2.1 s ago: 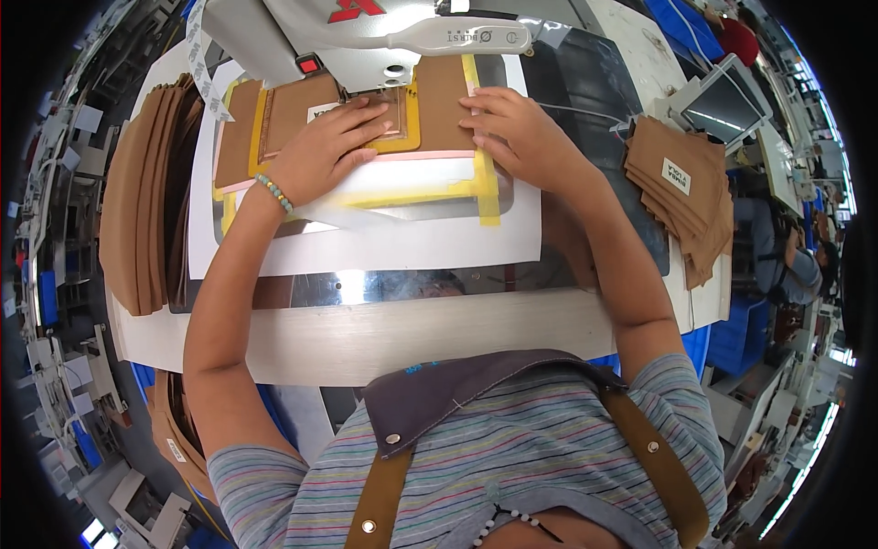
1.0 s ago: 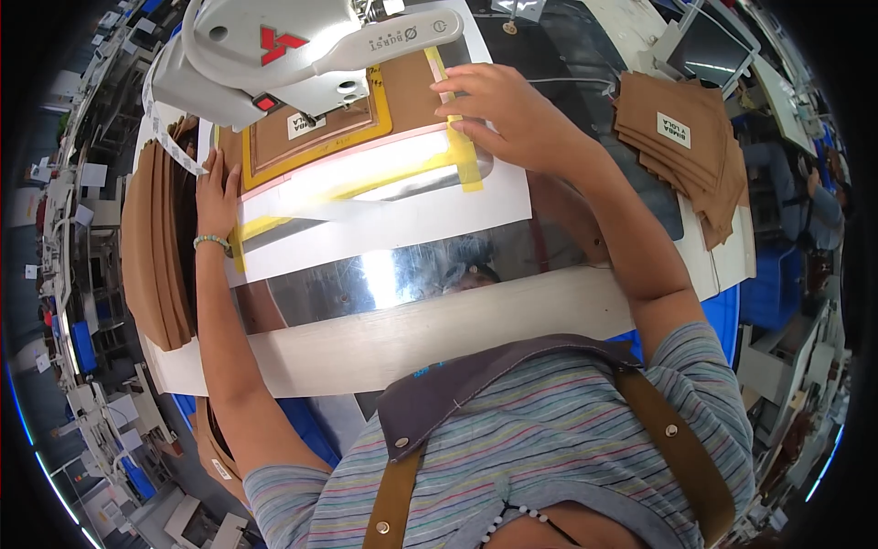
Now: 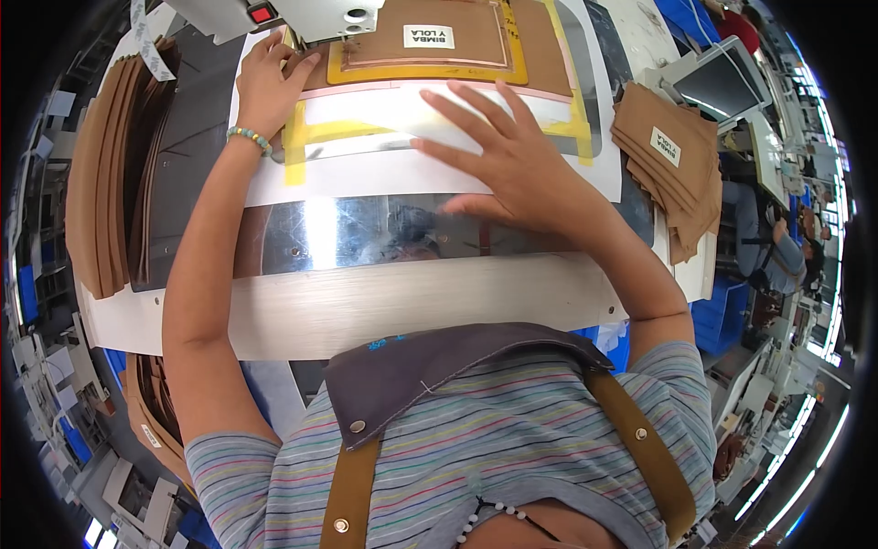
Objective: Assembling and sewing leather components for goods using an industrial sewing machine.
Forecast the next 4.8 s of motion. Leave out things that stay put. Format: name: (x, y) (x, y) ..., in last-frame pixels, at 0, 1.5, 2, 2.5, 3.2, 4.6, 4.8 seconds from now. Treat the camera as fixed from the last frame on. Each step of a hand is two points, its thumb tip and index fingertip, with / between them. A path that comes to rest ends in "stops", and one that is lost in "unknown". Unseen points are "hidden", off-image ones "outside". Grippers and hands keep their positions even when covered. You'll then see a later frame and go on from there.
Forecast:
brown panel with labelled pocket: (428, 44) (141, 418) (146, 419) (151, 432) stops
thin white backing sheet: (432, 117) (430, 109) (434, 108) (460, 93) (411, 41) (436, 33) (440, 31)
left hand: (308, 57)/(297, 49) (164, 494)/(157, 495) (144, 444)/(140, 449) (96, 370)/(83, 361) (367, 123)/(346, 76) (361, 117)/(345, 71) (363, 114)/(346, 71)
right hand: (447, 199)/(425, 138) (457, 98)/(468, 94) (453, 99)/(455, 89) (450, 63)/(447, 61) (401, 52)/(398, 50) (513, 61)/(509, 62) (511, 23)/(514, 34)

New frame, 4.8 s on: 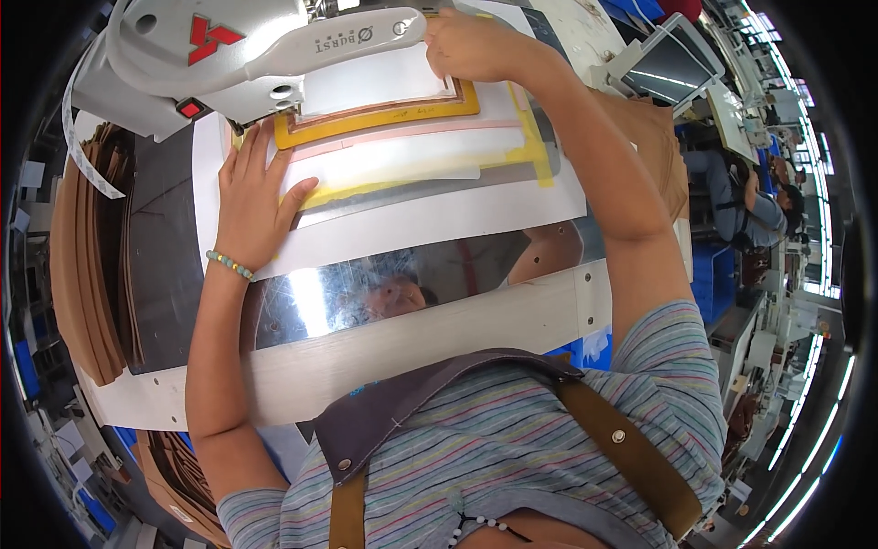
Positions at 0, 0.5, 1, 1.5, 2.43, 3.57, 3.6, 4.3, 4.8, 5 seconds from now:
large brown leather panel: hidden hidden hidden (64, 277) (46, 271) (166, 219) (169, 217) (360, 89) (392, 87) (399, 85)
left hand: (311, 179)/(287, 136) (308, 179)/(286, 136) (320, 179)/(296, 138) (193, 174)/(169, 146) (28, 231)/(33, 231) (147, 329)/(142, 317) (145, 329)/(140, 316) (256, 173)/(267, 152) (260, 195)/(254, 151) (251, 192)/(245, 154)
right hand: (441, 53)/(447, 63) (417, 59)/(413, 57) (332, 102)/(337, 111) (464, 93)/(439, 87) (443, 95)/(430, 93) (283, 203)/(271, 202) (285, 202)/(274, 202) (525, 123)/(518, 114) (498, 156)/(503, 114) (499, 158)/(503, 117)

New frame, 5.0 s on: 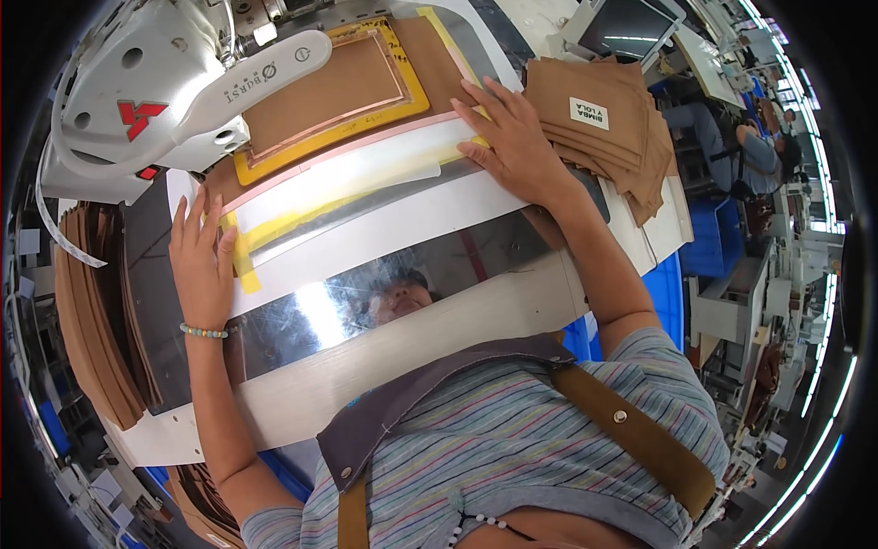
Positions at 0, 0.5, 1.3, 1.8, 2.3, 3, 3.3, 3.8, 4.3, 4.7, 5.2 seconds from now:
large brown leather panel: (333, 102) (299, 118) (332, 105) (336, 105) (343, 98) (332, 106) (354, 102) (350, 106) (333, 101) (329, 103) (337, 130)
brown pocket piece with white label: (589, 106) (589, 106) (589, 106) (561, 80) (301, 108) (309, 99) (324, 95) (331, 93) (323, 89) (320, 91) (323, 123)
left hand: (228, 229)/(216, 194) (231, 226)/(217, 194) (216, 231)/(212, 201) (195, 227)/(186, 199) (235, 170)/(236, 150) (191, 167)/(194, 151) (243, 136)/(255, 108) (234, 131)/(240, 110) (211, 121)/(214, 96) (219, 145)/(216, 123) (212, 170)/(208, 157)
right hand: (461, 149)/(458, 106) (473, 138)/(464, 102) (500, 106)/(502, 77) (570, 70)/(574, 71) (315, 81)/(308, 87) (283, 146)/(249, 162) (290, 144)/(256, 159) (298, 139)/(266, 149) (290, 138)/(265, 148) (291, 139)/(262, 149) (291, 131)/(264, 134)

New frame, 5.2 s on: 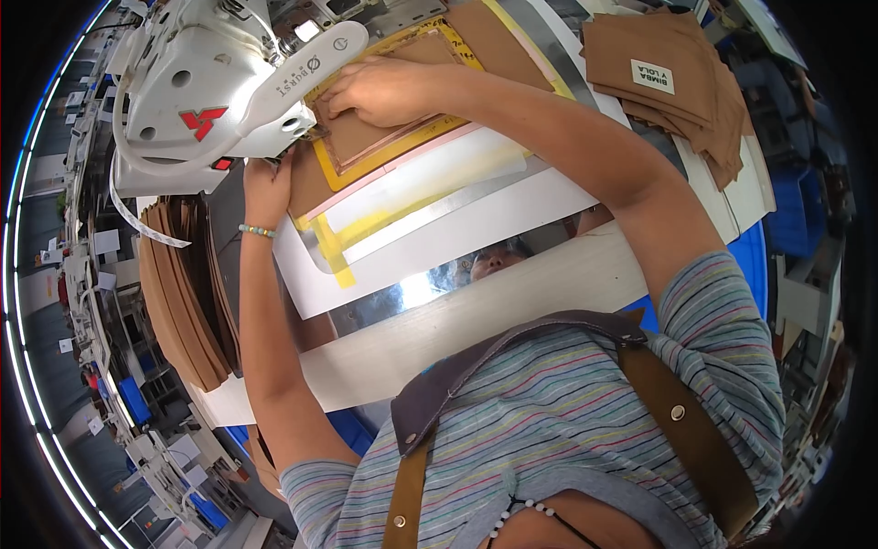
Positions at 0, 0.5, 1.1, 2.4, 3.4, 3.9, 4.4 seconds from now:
large brown leather panel: (405, 104) (405, 129) (411, 139) (392, 146) (390, 148) (384, 150) (379, 150)
brown pocket piece with white label: (391, 99) (399, 126) (407, 137) (388, 142) (382, 142) (375, 145) (372, 145)
left hand: (289, 153)/(284, 142) (305, 204)/(306, 181) (348, 201)/(353, 165) (383, 173)/(384, 136) (433, 139)/(427, 99) (412, 135)/(409, 104) (402, 180)/(409, 151)
right hand: (362, 110)/(335, 116) (371, 134)/(343, 138) (484, 100)/(458, 81) (467, 92)/(436, 85) (460, 92)/(430, 89) (527, 81)/(499, 75) (472, 146)/(436, 146)

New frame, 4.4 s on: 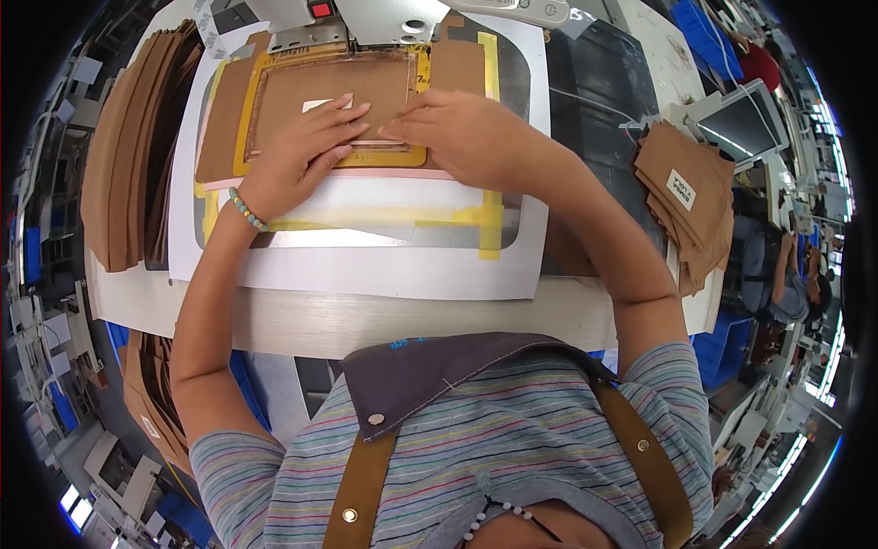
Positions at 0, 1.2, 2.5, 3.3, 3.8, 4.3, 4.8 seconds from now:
large brown leather panel: (336, 110) (283, 102) (287, 74) (362, 63) (312, 65) (66, 287) (133, 374)
brown pocket piece with white label: (332, 102) (295, 88) (250, 84) (250, 84) (298, 46) (58, 302) (133, 385)
thin white backing sheet: hidden hidden (265, 164) (334, 139) (360, 133) (306, 138) (316, 137)
left hand: (342, 151)/(364, 125) (331, 134)/(353, 101) (202, 99)/(198, 77) (266, 71)/(268, 62) (216, 67)/(219, 61) (51, 371)/(37, 364) (148, 427)/(153, 439)
right hand: (427, 149)/(392, 132) (384, 149)/(349, 124) (376, 233)/(324, 217) (361, 150)/(357, 121) (361, 136)/(366, 120) (360, 118)/(362, 103) (365, 115)/(369, 103)

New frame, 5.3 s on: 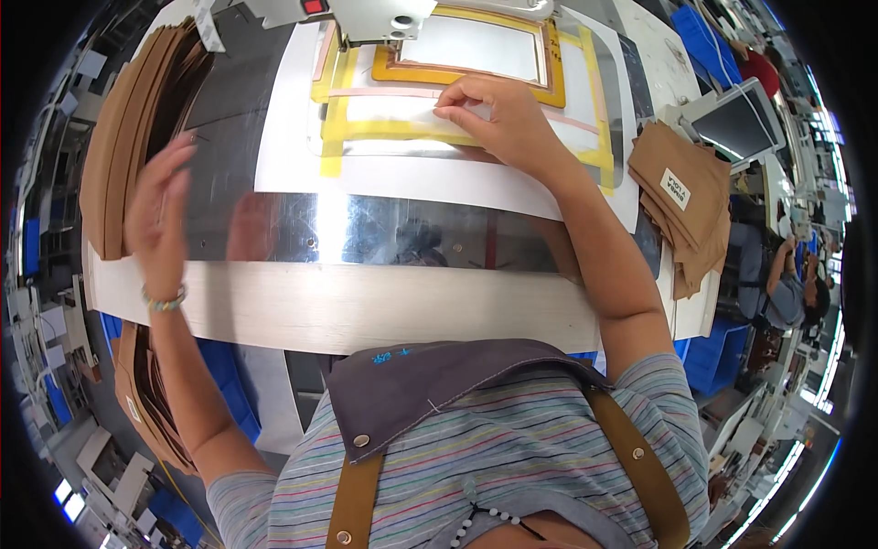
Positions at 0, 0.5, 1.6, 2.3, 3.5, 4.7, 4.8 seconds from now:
thin white backing sheet: (446, 124) (458, 50) (466, 53) (470, 56) (469, 49) stops
large brown leather panel: hidden hidden hidden hidden (93, 160) (241, 131) (247, 132)
left hand: (183, 180)/(190, 150) (383, 125)/(382, 83) (381, 122)/(377, 75) (383, 121)/(377, 77) (180, 73)/(171, 57) (261, 196)/(268, 168) (260, 196)/(267, 168)
right hand: (442, 114)/(444, 106) (477, 50)/(472, 46) (532, 79)/(531, 82) (538, 60)/(543, 70) (520, 88)/(500, 69) (404, 162)/(386, 136) (393, 166)/(376, 141)

